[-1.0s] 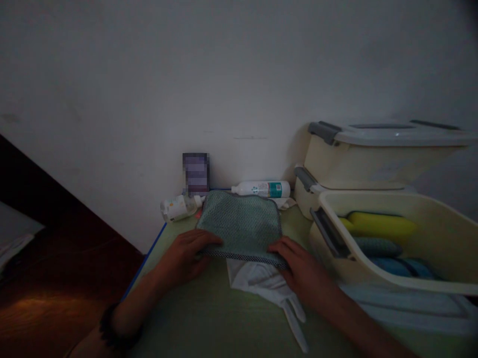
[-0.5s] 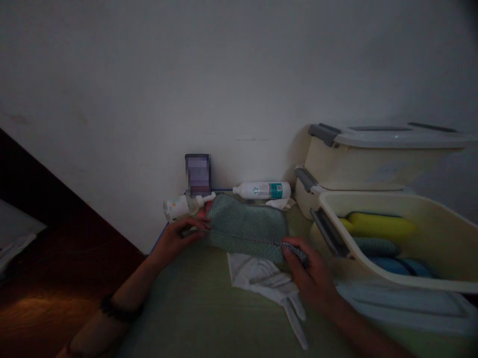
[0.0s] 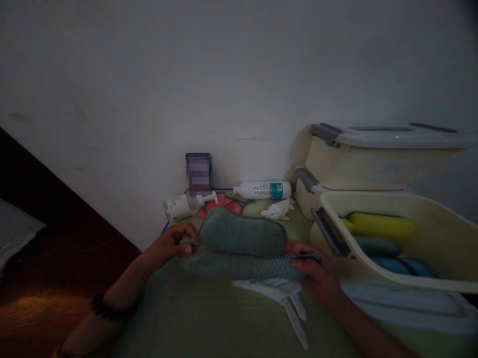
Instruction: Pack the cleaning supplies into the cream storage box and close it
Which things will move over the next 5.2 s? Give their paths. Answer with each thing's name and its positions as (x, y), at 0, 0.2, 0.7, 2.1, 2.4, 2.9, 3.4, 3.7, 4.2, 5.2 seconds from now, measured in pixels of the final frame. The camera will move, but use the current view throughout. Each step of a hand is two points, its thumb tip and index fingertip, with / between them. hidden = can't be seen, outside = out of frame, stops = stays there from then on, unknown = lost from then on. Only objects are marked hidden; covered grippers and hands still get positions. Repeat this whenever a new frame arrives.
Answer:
green cleaning cloth: (242, 249) (248, 253) (245, 259) (239, 253) (238, 254) (240, 253) (239, 253) (241, 254) (245, 249) (244, 257)
left hand: (195, 250)/(193, 246) (197, 291)/(211, 264) (187, 251)/(185, 250) (206, 233)/(204, 232) (207, 237)/(205, 236) (204, 229)/(203, 227) (202, 227)/(198, 221) (216, 279)/(223, 269) (206, 263)/(225, 267) (221, 240)/(218, 238)
right hand: (289, 259)/(293, 268) (296, 258)/(291, 258) (290, 270)/(288, 263) (278, 239)/(272, 244) (280, 248)/(271, 239) (285, 236)/(279, 235) (275, 247)/(277, 223) (261, 299)/(256, 280) (268, 267)/(266, 274) (266, 267)/(256, 248)

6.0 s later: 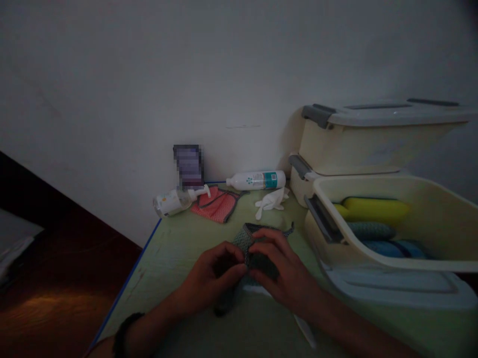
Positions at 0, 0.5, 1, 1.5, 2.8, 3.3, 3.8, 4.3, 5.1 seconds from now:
green cleaning cloth: (245, 251) (245, 260) (246, 265) (248, 270) (259, 264) (276, 182) (277, 212) (265, 199) (265, 216)
left hand: (248, 268)/(241, 266) (241, 262)/(239, 263) (235, 260)/(240, 261) (239, 269)/(242, 271) (219, 294)/(242, 268) (223, 201)/(228, 196) (216, 171)/(194, 159) (214, 181)/(199, 173) (217, 163)/(197, 160)
right hand: (253, 268)/(249, 254) (258, 270)/(258, 269) (259, 277)/(264, 278) (255, 269)/(258, 269) (272, 213)/(277, 221) (315, 142)/(319, 154) (311, 152)/(316, 157) (301, 171)/(314, 179) (305, 167)/(310, 139)

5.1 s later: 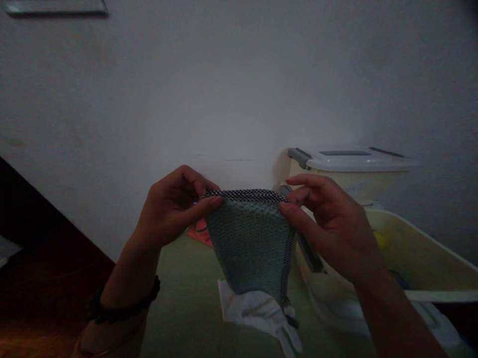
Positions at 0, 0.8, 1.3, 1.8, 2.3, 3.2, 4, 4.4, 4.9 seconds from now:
green cleaning cloth: (252, 247) (256, 254) (261, 264) (262, 270) (263, 268) (274, 265) (305, 246) (308, 245) (304, 244)
left hand: (218, 201)/(203, 200) (250, 215)/(245, 210) (258, 227)/(259, 218) (263, 229)/(257, 215) (265, 227)/(260, 216) (270, 233)/(262, 226) (260, 246)/(258, 243) (257, 242)/(256, 248) (252, 249)/(254, 246)
right hand: (283, 207)/(286, 187) (275, 229)/(278, 208) (271, 227)/(270, 231) (267, 234)/(268, 235) (270, 231)/(268, 231) (280, 220)/(275, 224) (320, 187)/(316, 194) (325, 182)/(320, 189) (332, 176)/(326, 184)

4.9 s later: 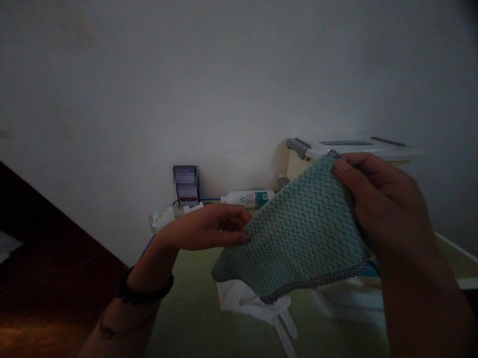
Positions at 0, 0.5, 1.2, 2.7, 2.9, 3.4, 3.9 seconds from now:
green cleaning cloth: (302, 235) (293, 223) (285, 224) (251, 233) (250, 231) (247, 229) (247, 228)
right hand: (333, 165)/(327, 173) (348, 160)/(343, 170) (339, 164)/(338, 170) (275, 218)/(275, 217) (274, 209)/(276, 213) (275, 200)/(275, 211) (275, 196)/(279, 199)

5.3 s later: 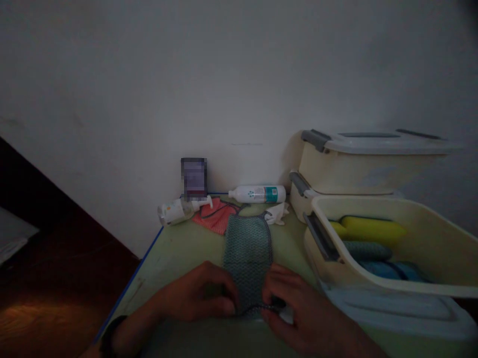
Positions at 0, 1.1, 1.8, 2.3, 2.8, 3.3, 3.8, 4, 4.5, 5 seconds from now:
green cleaning cloth: (248, 261) (249, 253) (243, 246) (246, 245) stops
left hand: (238, 305)/(237, 308) (230, 277)/(243, 275) (232, 250)/(233, 241) (230, 246)/(224, 221) (224, 250)/(230, 233) (246, 251)/(249, 231) (245, 254)/(247, 232) (245, 253)/(248, 231) (241, 247)/(240, 227) (239, 249)/(244, 232)
right hand: (269, 312)/(269, 314) (263, 286)/(254, 277) (262, 252)/(260, 246) (271, 248)/(263, 239) (267, 254)/(261, 237) (252, 265)/(257, 238) (251, 266)/(259, 238) (251, 265)/(257, 236) (251, 256)/(260, 231) (258, 266)/(254, 251)

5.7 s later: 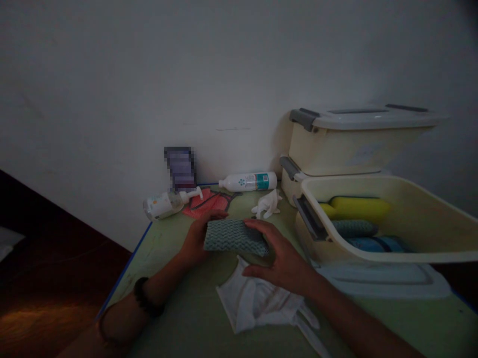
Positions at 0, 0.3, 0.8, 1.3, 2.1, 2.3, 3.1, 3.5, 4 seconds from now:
green cleaning cloth: (235, 237) (245, 231) (255, 235) (262, 226) (246, 242) (247, 241) (244, 236) (242, 243) (240, 238)
white glove: (259, 300) (259, 300) (259, 298) (224, 243) hidden hidden hidden (235, 220) (235, 220)
left hand: (227, 236)/(227, 218) (230, 224)/(233, 225) (242, 287)/(251, 245) (220, 230)/(221, 231) (231, 228)/(237, 226) (235, 237)/(237, 224) (226, 234)/(232, 226) (220, 234)/(226, 231) (215, 220)/(231, 231)
right hand: (245, 269)/(246, 227) (261, 232)/(252, 225) (270, 224)/(264, 223) (279, 228)/(275, 217) (256, 240)/(249, 234) (258, 237)/(250, 235) (259, 238)/(252, 233) (267, 239)/(259, 232) (266, 231)/(261, 230)

